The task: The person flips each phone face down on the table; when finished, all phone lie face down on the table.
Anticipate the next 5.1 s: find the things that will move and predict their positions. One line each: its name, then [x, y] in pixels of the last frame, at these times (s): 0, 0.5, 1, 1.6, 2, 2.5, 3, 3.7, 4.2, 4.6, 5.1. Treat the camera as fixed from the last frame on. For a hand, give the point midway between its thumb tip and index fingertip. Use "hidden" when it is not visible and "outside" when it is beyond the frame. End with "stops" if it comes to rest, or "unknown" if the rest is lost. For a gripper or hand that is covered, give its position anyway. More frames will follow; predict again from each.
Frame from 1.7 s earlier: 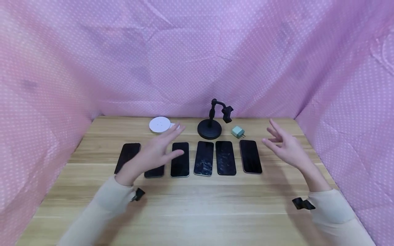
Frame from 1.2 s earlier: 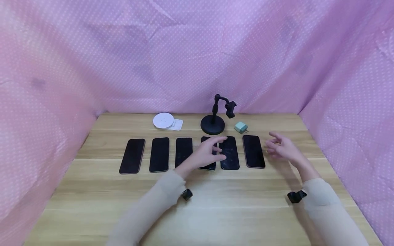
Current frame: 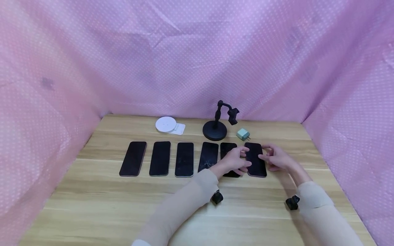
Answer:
left hand: [250, 157] [252, 160] [253, 160] [254, 161] [254, 161] [256, 159] [257, 155] [255, 151] [256, 151] [255, 152] [253, 157]

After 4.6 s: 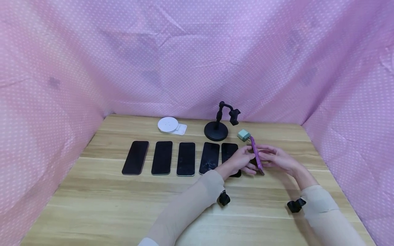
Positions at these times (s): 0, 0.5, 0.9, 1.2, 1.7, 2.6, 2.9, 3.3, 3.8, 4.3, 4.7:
left hand: [256, 152] [253, 157] [253, 160] [253, 161] [253, 162] [246, 153] [238, 153] [234, 155] [232, 156] stops
right hand: [258, 151] [263, 156] [263, 157] [264, 157] [264, 157] [252, 151] [245, 150] stops

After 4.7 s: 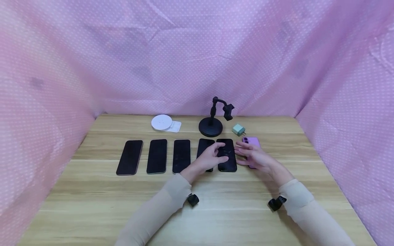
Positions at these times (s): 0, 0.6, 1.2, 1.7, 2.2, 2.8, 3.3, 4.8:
right hand: [237, 147] [238, 143] [237, 142] [235, 145] [235, 145] [231, 145] [229, 146] [233, 151]

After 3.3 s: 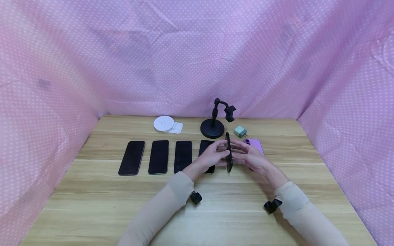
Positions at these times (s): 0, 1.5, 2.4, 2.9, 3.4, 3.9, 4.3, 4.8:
left hand: [229, 147] [226, 149] [224, 152] [225, 156] [226, 158] [211, 150] [203, 151] [203, 151]
right hand: [230, 148] [235, 152] [230, 156] [232, 156] [233, 156] [226, 149] [217, 151] [215, 150]

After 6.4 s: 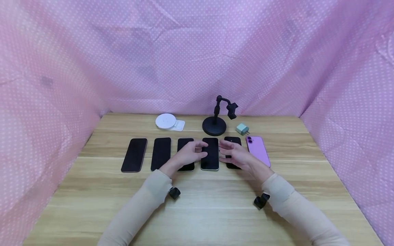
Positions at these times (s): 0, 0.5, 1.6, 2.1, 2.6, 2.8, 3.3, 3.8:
right hand: [219, 146] [220, 145] [219, 142] [215, 143] [212, 144] [212, 145] [211, 145] [209, 147]

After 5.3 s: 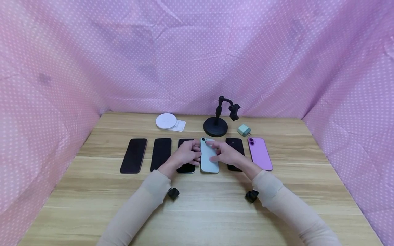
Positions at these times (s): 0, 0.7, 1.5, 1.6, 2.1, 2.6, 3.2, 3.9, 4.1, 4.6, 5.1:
left hand: [201, 149] [200, 150] [185, 148] [182, 148] stops
right hand: [206, 151] [207, 153] [201, 147] [198, 147] [189, 148] [190, 148] [191, 147] [193, 144] [193, 144] unknown

